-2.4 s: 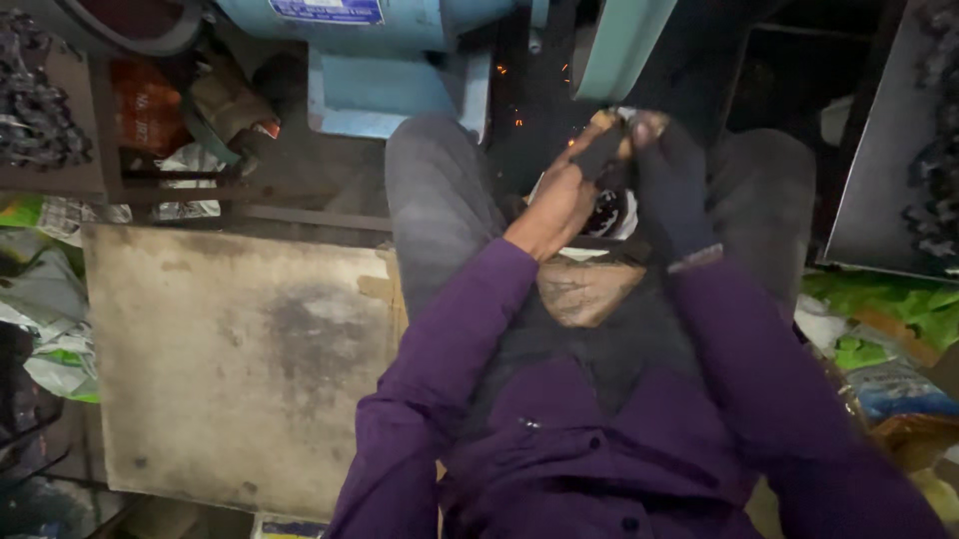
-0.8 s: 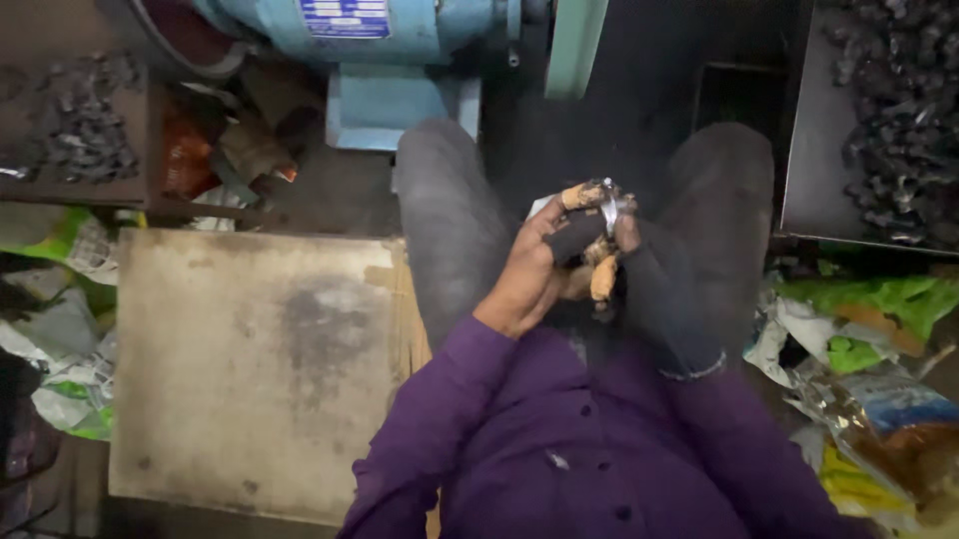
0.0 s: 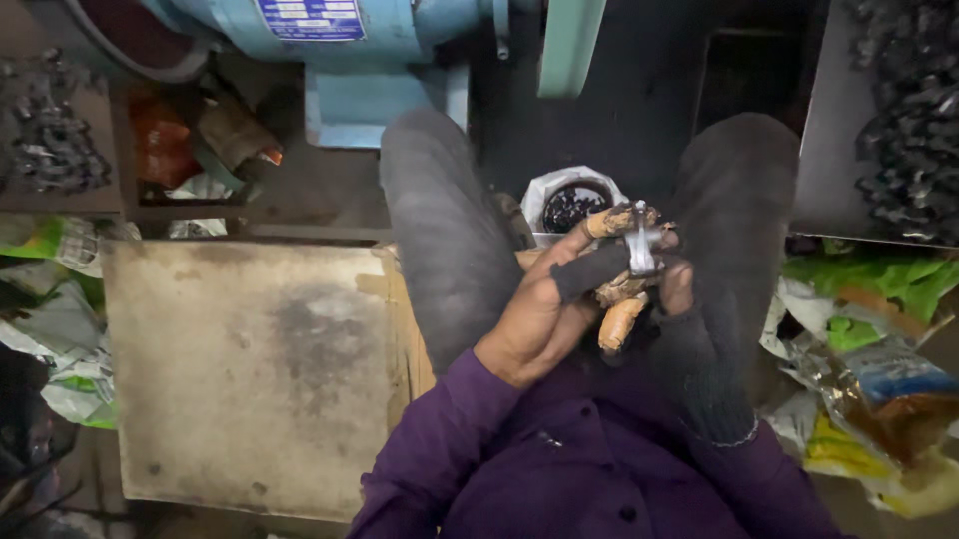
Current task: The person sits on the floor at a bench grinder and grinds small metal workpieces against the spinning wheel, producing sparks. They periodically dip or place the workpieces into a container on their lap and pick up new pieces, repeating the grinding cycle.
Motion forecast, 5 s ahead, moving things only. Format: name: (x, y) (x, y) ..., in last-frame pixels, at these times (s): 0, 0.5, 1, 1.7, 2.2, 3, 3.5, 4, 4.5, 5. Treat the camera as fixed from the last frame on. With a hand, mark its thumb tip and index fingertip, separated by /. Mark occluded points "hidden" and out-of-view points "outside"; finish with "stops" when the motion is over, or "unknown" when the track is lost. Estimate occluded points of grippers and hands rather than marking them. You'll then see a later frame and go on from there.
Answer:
small metal workpiece: (641, 241) (637, 214) hidden hidden hidden hidden hidden hidden hidden hidden
small metal workpiece: hidden hidden hidden hidden hidden hidden hidden hidden (812, 111) (544, 237)
left hand: (599, 250)/(647, 210) (622, 258)/(616, 221) (615, 392)/(615, 300) (401, 237)/(406, 219) (371, 154)/(378, 151) (381, 168)/(385, 162) (396, 201)/(398, 194) (383, 173)/(385, 167) (362, 165)/(359, 156) (528, 239)/(522, 200)
right hand: (677, 262)/(635, 249) (708, 244)/(680, 240) (693, 240)/(687, 214) (832, 62)/(867, 27) (813, 89)/(825, 82) (832, 107)/(837, 106) (838, 123)/(866, 98) (836, 118)/(897, 92) (793, 114)/(834, 87) (554, 252)/(545, 212)

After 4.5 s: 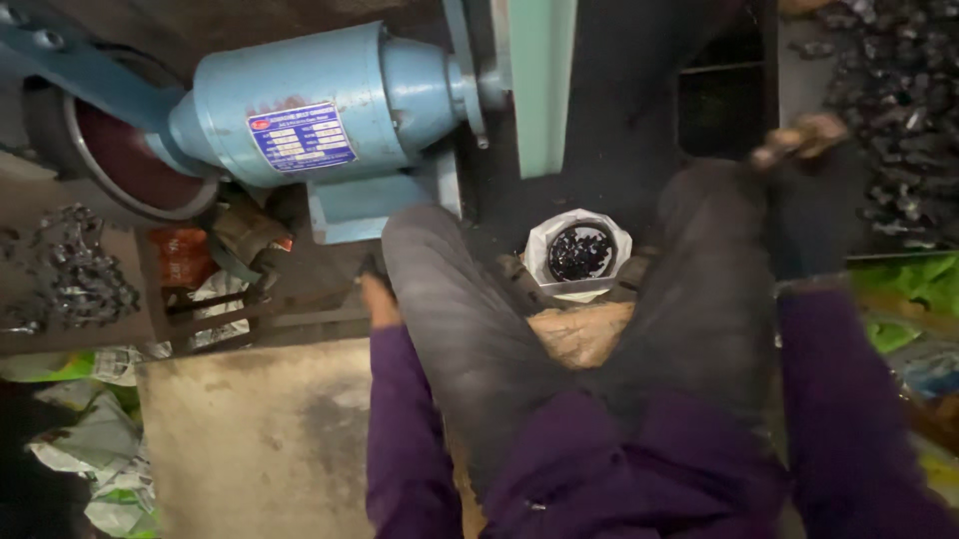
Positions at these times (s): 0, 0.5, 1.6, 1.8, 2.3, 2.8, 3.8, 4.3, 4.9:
small metal workpiece: (782, 148) (548, 312) (543, 201) (547, 218) (551, 182) (556, 184) (556, 186) (598, 285) (604, 311)
left hand: (367, 252)/(363, 242) (534, 310)/(523, 273) (528, 204)/(519, 177) (540, 217)/(530, 197) (540, 220)/(552, 201) (537, 224)/(546, 198) (539, 200)/(553, 183) (559, 329)/(579, 278) (589, 359)/(589, 292)
right hand: (765, 153)/(798, 125) (561, 324)/(545, 289) (550, 225)/(542, 227) (554, 230)/(547, 238) (556, 200)/(542, 202) (561, 202)/(551, 205) (565, 186)/(551, 200) (609, 313)/(580, 303) (614, 338)/(581, 314)

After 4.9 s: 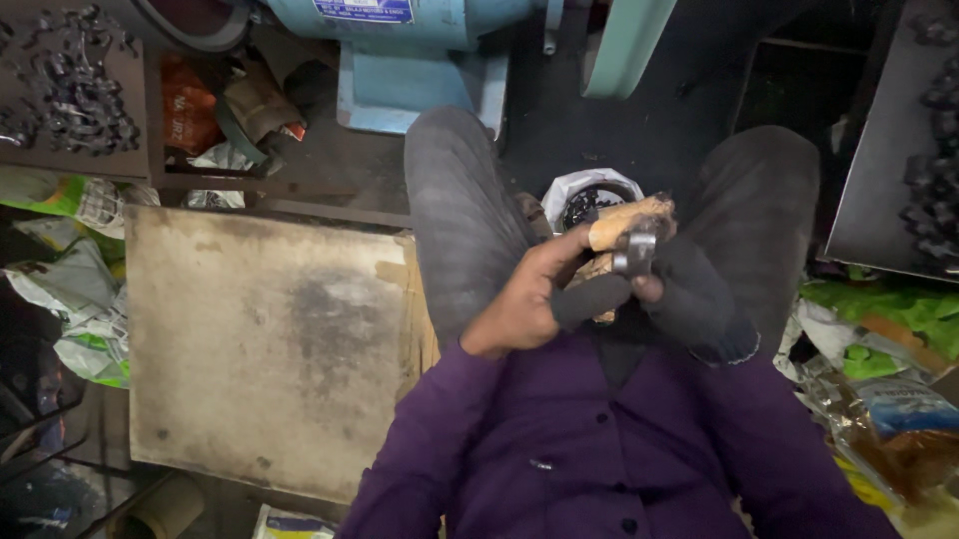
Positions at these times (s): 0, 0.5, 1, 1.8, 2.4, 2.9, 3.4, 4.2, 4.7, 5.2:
small metal workpiece: (638, 252) (636, 254) (614, 139) (606, 147) (616, 127) (600, 132) (639, 105) hidden hidden hidden
left hand: (612, 295)/(630, 228) (605, 291)/(619, 227) (599, 166)/(615, 147) (581, 170)/(598, 145) (599, 148)/(609, 117) (588, 142)/(605, 130) (600, 140)/(621, 118) (578, 254)/(596, 210) (593, 217)/(611, 187) (572, 157)/(567, 127)
right hand: (641, 282)/(608, 254) (638, 275)/(607, 240) (608, 157)/(596, 155) (610, 172)/(615, 144) (622, 142)/(612, 137) (598, 154)/(592, 158) (658, 92)/(643, 102) outside (913, 62)/(927, 62) (592, 189)/(579, 176)

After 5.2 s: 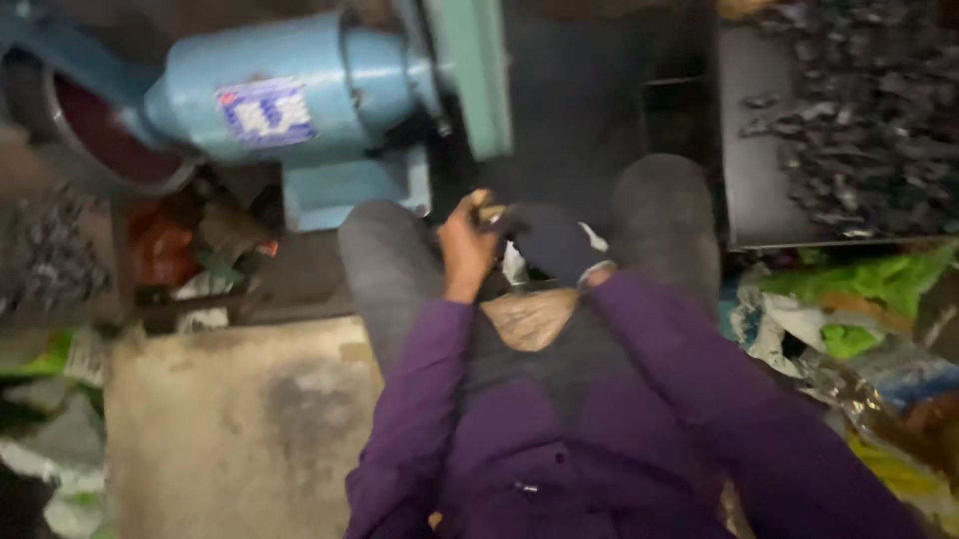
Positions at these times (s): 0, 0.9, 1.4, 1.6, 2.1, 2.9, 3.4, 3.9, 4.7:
small metal workpiece: (498, 219) (516, 182) (512, 179) (523, 198) (513, 193) (520, 183) (511, 192) (541, 166) hidden
left hand: (494, 214)/(482, 190) (505, 218)/(512, 191) (500, 185)/(520, 175) (504, 216)/(522, 189) (503, 233)/(514, 190) (519, 218)/(519, 176) (506, 194)/(517, 181) (534, 226)/(538, 187) (495, 217)/(527, 216)
right hand: (515, 237)/(502, 229) (522, 203)/(520, 198) (523, 181)/(508, 186) (531, 222)/(515, 220) (522, 214)/(521, 196) (527, 194)/(521, 186) (505, 202)/(507, 217) (552, 149)/(542, 156) (603, 150)/(602, 143)

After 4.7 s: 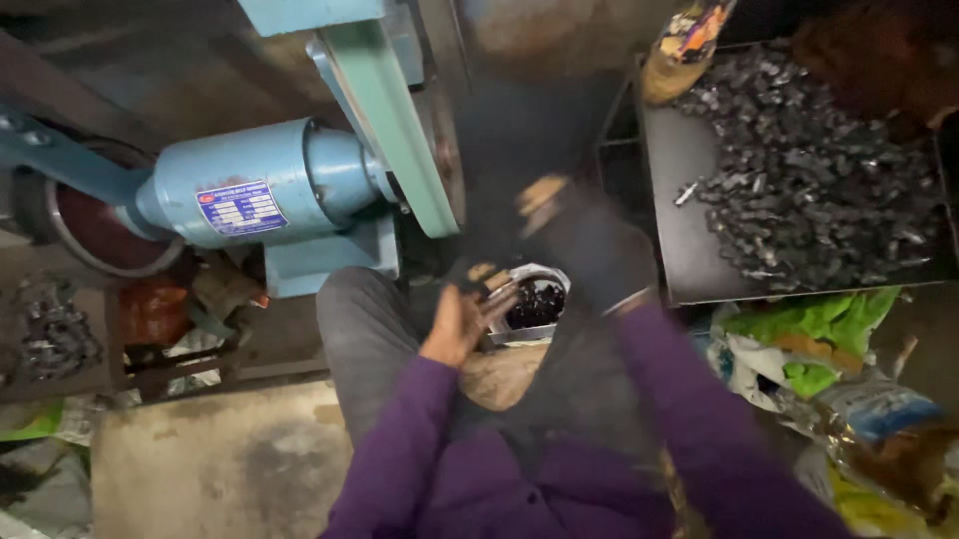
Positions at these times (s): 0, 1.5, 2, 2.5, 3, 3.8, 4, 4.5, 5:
small metal workpiece: hidden (479, 249) (478, 248) (475, 283) (480, 250) (481, 266) (492, 238) hidden hidden
left hand: (463, 278)/(492, 276) (471, 287)/(466, 256) (466, 265)/(473, 247) (470, 282)/(471, 261) (485, 272)/(484, 247) (467, 268)/(478, 260) (477, 291)/(483, 252) (500, 306)/(510, 273) (460, 285)/(465, 262)
right hand: (549, 222)/(549, 215) (477, 265)/(475, 253) (482, 250)/(472, 256) (482, 295)/(476, 290) (478, 263)/(474, 257) (470, 261)/(470, 254) (501, 218)/(492, 223) (623, 176)/(638, 169) (474, 269)/(470, 278)

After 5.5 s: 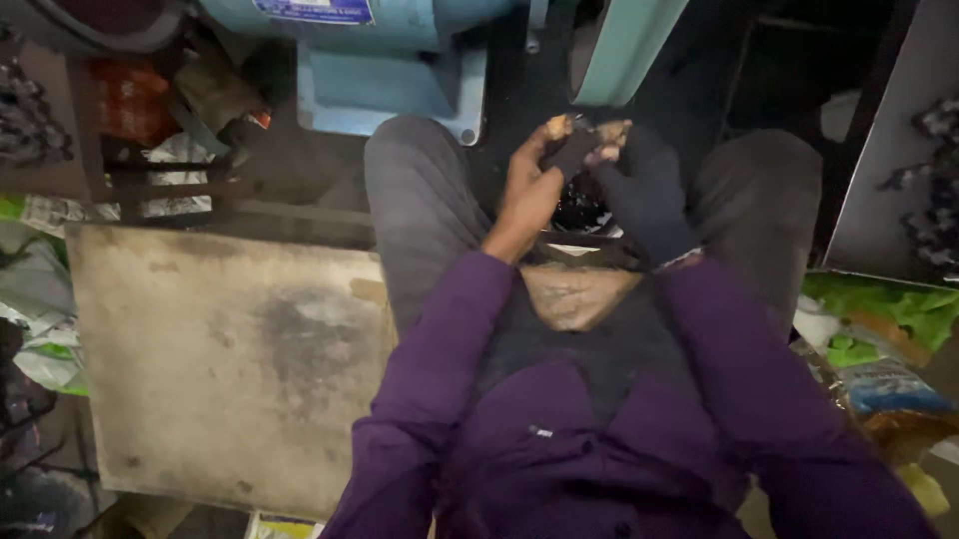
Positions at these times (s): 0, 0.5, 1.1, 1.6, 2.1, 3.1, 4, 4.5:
small metal workpiece: (584, 129) (588, 123) (587, 145) (594, 133) (578, 171) hidden hidden hidden
left hand: (572, 154)/(576, 126) (560, 124)/(588, 113) (561, 158)/(569, 115) (569, 172)/(567, 126) (562, 144)/(578, 134) (581, 177)/(593, 148) (570, 156)/(574, 123) (567, 130)/(591, 113)
right hand: (597, 159)/(599, 146) (606, 123)/(585, 145) (611, 132)/(594, 134) (588, 171)/(578, 171) (571, 187)/(569, 175) (686, 139)/(695, 103) (593, 147)/(592, 141) (610, 125)/(591, 135)

